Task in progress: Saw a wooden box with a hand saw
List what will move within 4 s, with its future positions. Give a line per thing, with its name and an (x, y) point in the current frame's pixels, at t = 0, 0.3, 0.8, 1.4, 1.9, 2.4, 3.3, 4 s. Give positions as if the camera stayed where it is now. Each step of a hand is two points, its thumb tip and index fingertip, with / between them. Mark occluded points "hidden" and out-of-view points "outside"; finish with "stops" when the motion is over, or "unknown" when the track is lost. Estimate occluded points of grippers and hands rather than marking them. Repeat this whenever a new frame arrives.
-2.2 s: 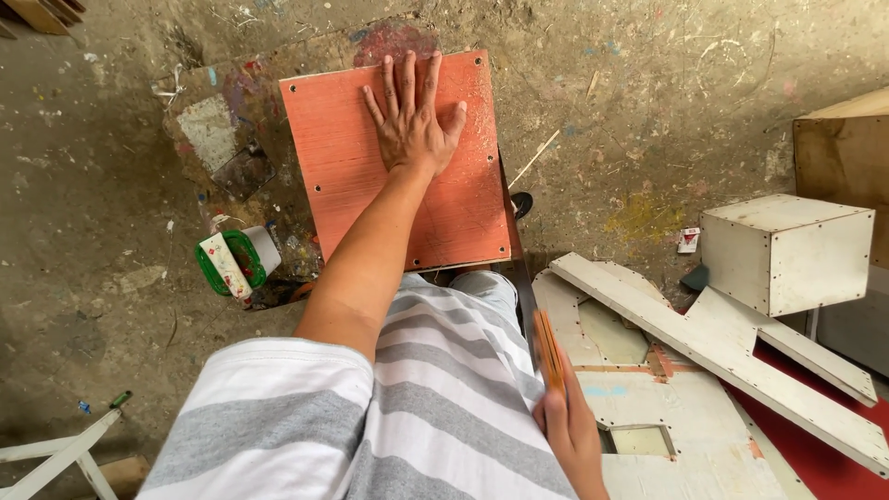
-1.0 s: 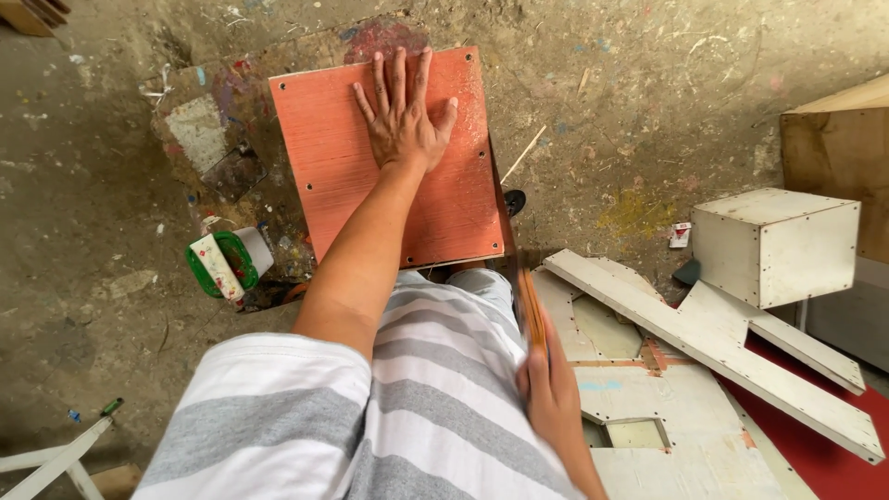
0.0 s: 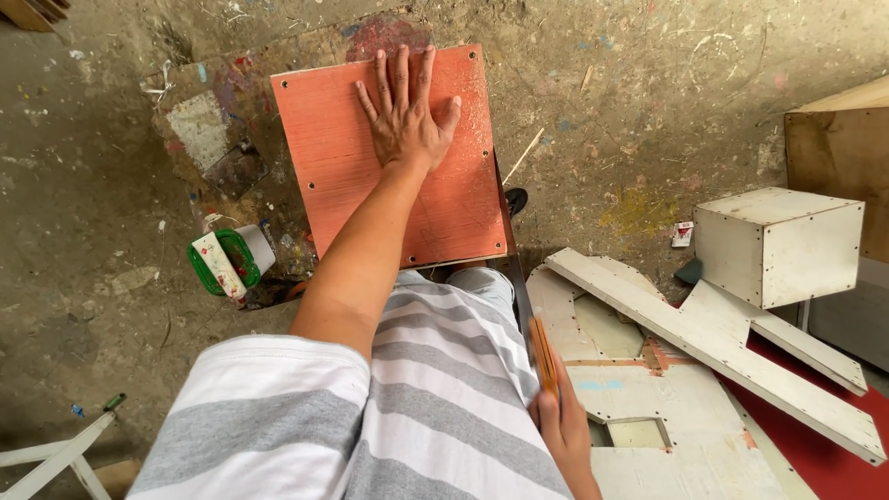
hand saw with orange handle: (532, 312) (512, 209) (529, 306) (533, 307) (511, 195) (535, 309) (581, 219) (597, 253)
thin wood strip: (522, 156) (522, 156) (522, 156) (522, 156) (522, 156) (522, 156) (522, 156) (550, 197)
left hand: (457, 97)/(427, 48) (454, 100)/(426, 49) (458, 98)/(427, 49) (457, 100)/(427, 49) (456, 99)/(428, 47) (457, 98)/(428, 50) (499, 153)/(501, 103) (503, 197)/(499, 208)
right hand: (548, 390)/(550, 347) (522, 290)/(529, 251) (544, 375)/(544, 334) (552, 388)/(555, 344) (523, 255)/(525, 220) (559, 385)/(551, 338) (575, 305)/(598, 268) (591, 313)/(603, 305)

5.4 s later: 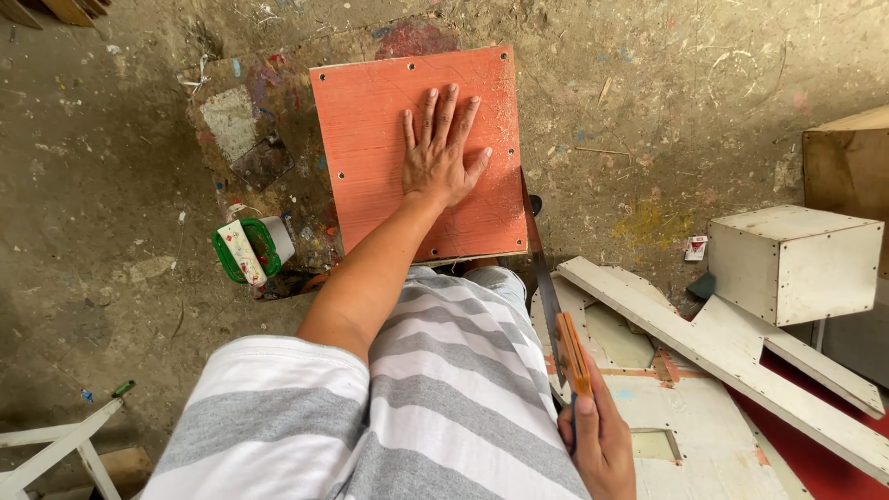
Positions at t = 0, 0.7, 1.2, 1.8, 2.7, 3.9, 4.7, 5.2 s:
hand saw with orange handle: (557, 308) (557, 316) (540, 224) (533, 184) (548, 270) (540, 176) (620, 275) (625, 252)
left hand: (488, 153)/(473, 97) (488, 151)/(473, 95) (490, 150)/(474, 96) (491, 149)/(473, 95) (487, 152)/(473, 96) (490, 147)/(474, 94) (516, 219)/(518, 202) (547, 211)/(545, 210)
right hand: (587, 399)/(587, 350) (582, 404)/(579, 355) (554, 289)/(552, 251) (540, 248)/(546, 214) (562, 341)/(559, 300) (547, 224)/(542, 192) (613, 325)/(635, 306) (611, 312)/(635, 292)

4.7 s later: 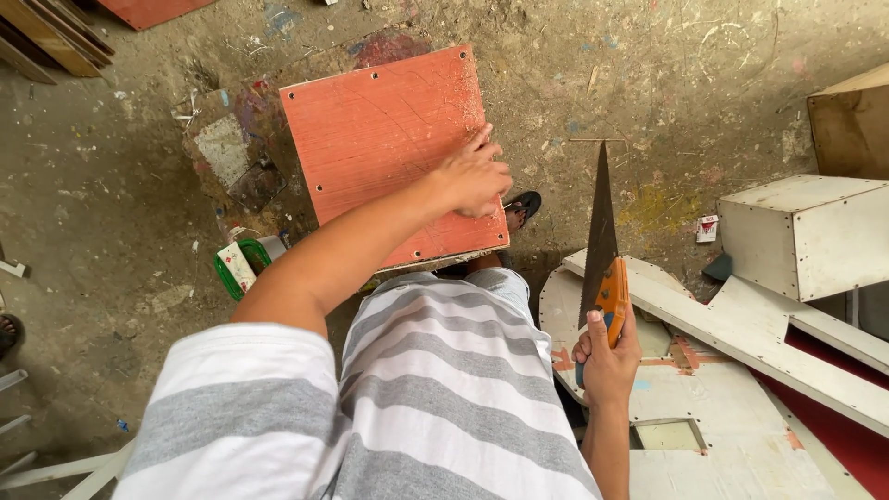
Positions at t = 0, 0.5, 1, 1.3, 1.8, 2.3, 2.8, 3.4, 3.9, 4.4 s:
hand saw with orange handle: (603, 260) (603, 235) (592, 250) (540, 261) (590, 249) (552, 266) (523, 286) (651, 259) (585, 204) (538, 165)
left hand: (499, 214)/(500, 197) (527, 203)/(526, 202) (489, 255)/(498, 191) (488, 257)/(500, 210) (488, 257)/(505, 225) (469, 254)/(489, 190) (475, 260)/(484, 186) (488, 275)/(523, 254) (331, 282)/(328, 249) (375, 271)/(334, 223)
right hand: (598, 310)/(622, 290) (594, 297)/(619, 275) (577, 317)/(607, 281) (561, 342)/(565, 305) (575, 334)/(610, 302) (592, 336)/(574, 362) (546, 339)/(520, 332) (647, 320)/(632, 321) (550, 264)/(550, 251) (515, 232)/(519, 214)

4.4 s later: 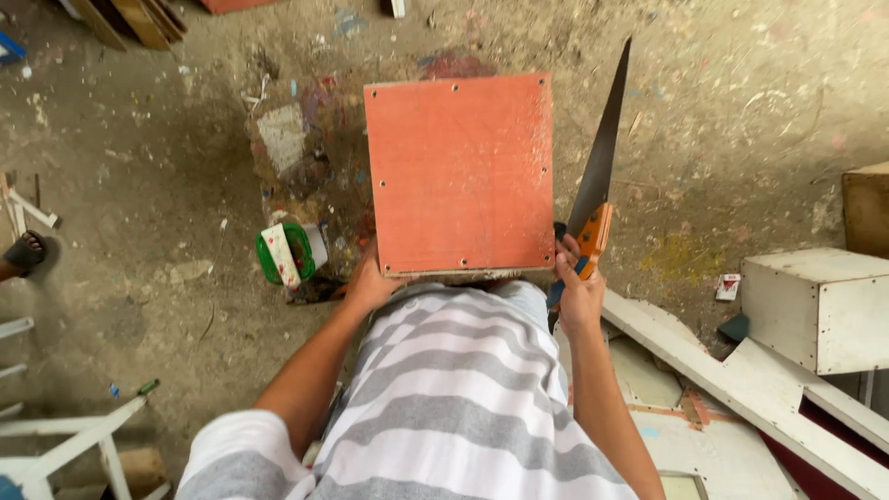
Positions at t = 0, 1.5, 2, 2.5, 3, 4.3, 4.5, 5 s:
wooden box with orange and white faces: (461, 176) (453, 154) (462, 163) (477, 125) (479, 128) (480, 157) (479, 155) (466, 175)
hand saw with orange handle: (594, 194) (583, 177) (613, 194) (726, 127) (640, 75) (604, 185) (599, 180) (608, 183)
left hand: (419, 272)/(385, 220) (387, 252)/(373, 218) (425, 119)/(404, 72) (482, 37)/(473, 10) (415, 60)/(388, 26) (378, 212)/(389, 211) (377, 206)/(374, 192) (381, 217)/(373, 200)
right hand: (563, 255)/(567, 238) (558, 236)/(555, 233) (584, 233)/(585, 239) (627, 181)/(644, 179) (589, 170)/(610, 182) (562, 231)/(576, 228) (558, 232)/(566, 225) (564, 251)/(575, 257)

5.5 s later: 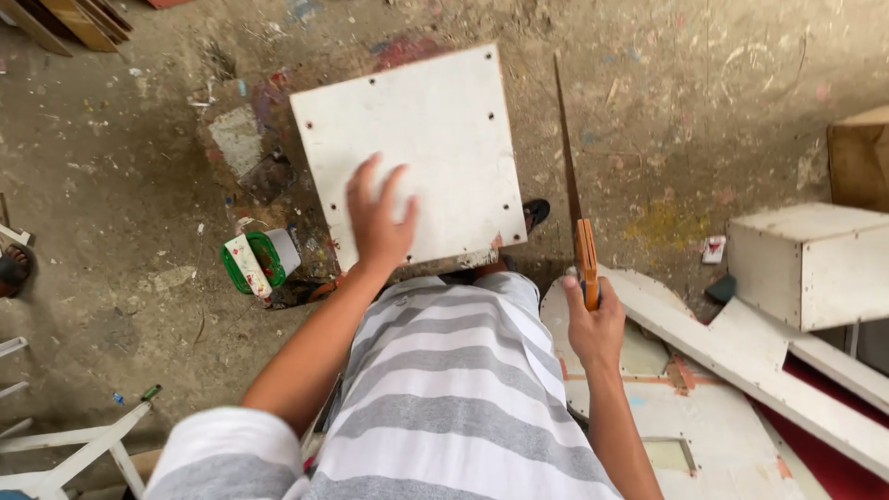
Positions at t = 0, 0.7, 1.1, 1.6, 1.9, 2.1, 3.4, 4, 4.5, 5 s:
hand saw with orange handle: (579, 208) (581, 221) (616, 235) (554, 256) (559, 297) (549, 295) (541, 239) (541, 219) (546, 289) (537, 241)
left hand: (410, 195)/(404, 167) (516, 216)/(521, 173) (523, 237)/(542, 214) (502, 197)/(502, 156) (504, 197)/(505, 154) (504, 199)/(505, 157) (505, 203)/(505, 154) (505, 203)/(505, 155) (510, 206)/(502, 160) (511, 215)/(507, 155)
right hand: (572, 278)/(581, 307) (614, 318)/(575, 334) (633, 321)/(600, 339) (582, 328)/(563, 363) (593, 375)/(576, 415) (583, 374)/(568, 415) (564, 309)/(545, 343) (566, 292)/(547, 323) (569, 359)/(553, 394) (557, 314)/(539, 347)

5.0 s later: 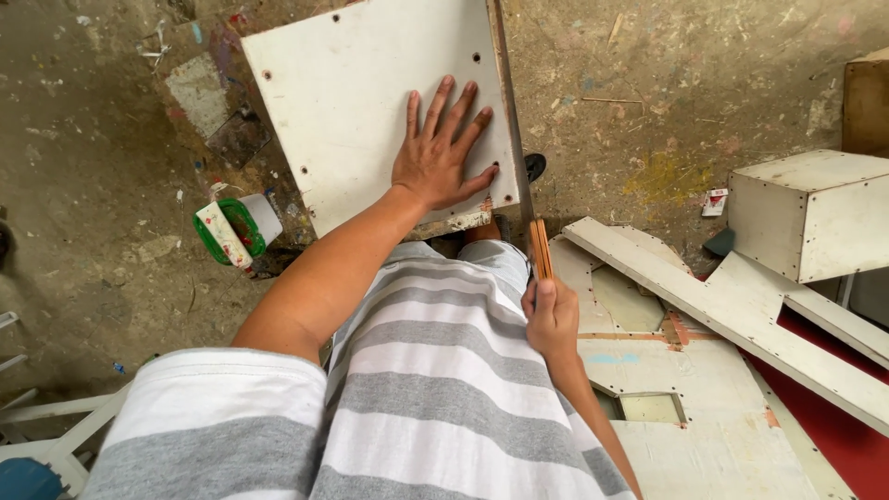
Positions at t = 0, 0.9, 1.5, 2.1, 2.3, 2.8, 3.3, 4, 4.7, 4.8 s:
hand saw with orange handle: (526, 201) (551, 209) (536, 243) (524, 189) (543, 286) (527, 182) (524, 159) (526, 169) (526, 198) (527, 204)
right hand: (547, 281)/(528, 315) (569, 310)/(542, 324) (563, 322)/(545, 357) (544, 261)/(528, 302) (567, 365)/(552, 411) (543, 256)/(529, 303) (544, 239)/(530, 278) (547, 255)/(527, 285) (542, 280)/(524, 308) (548, 291)/(528, 313)

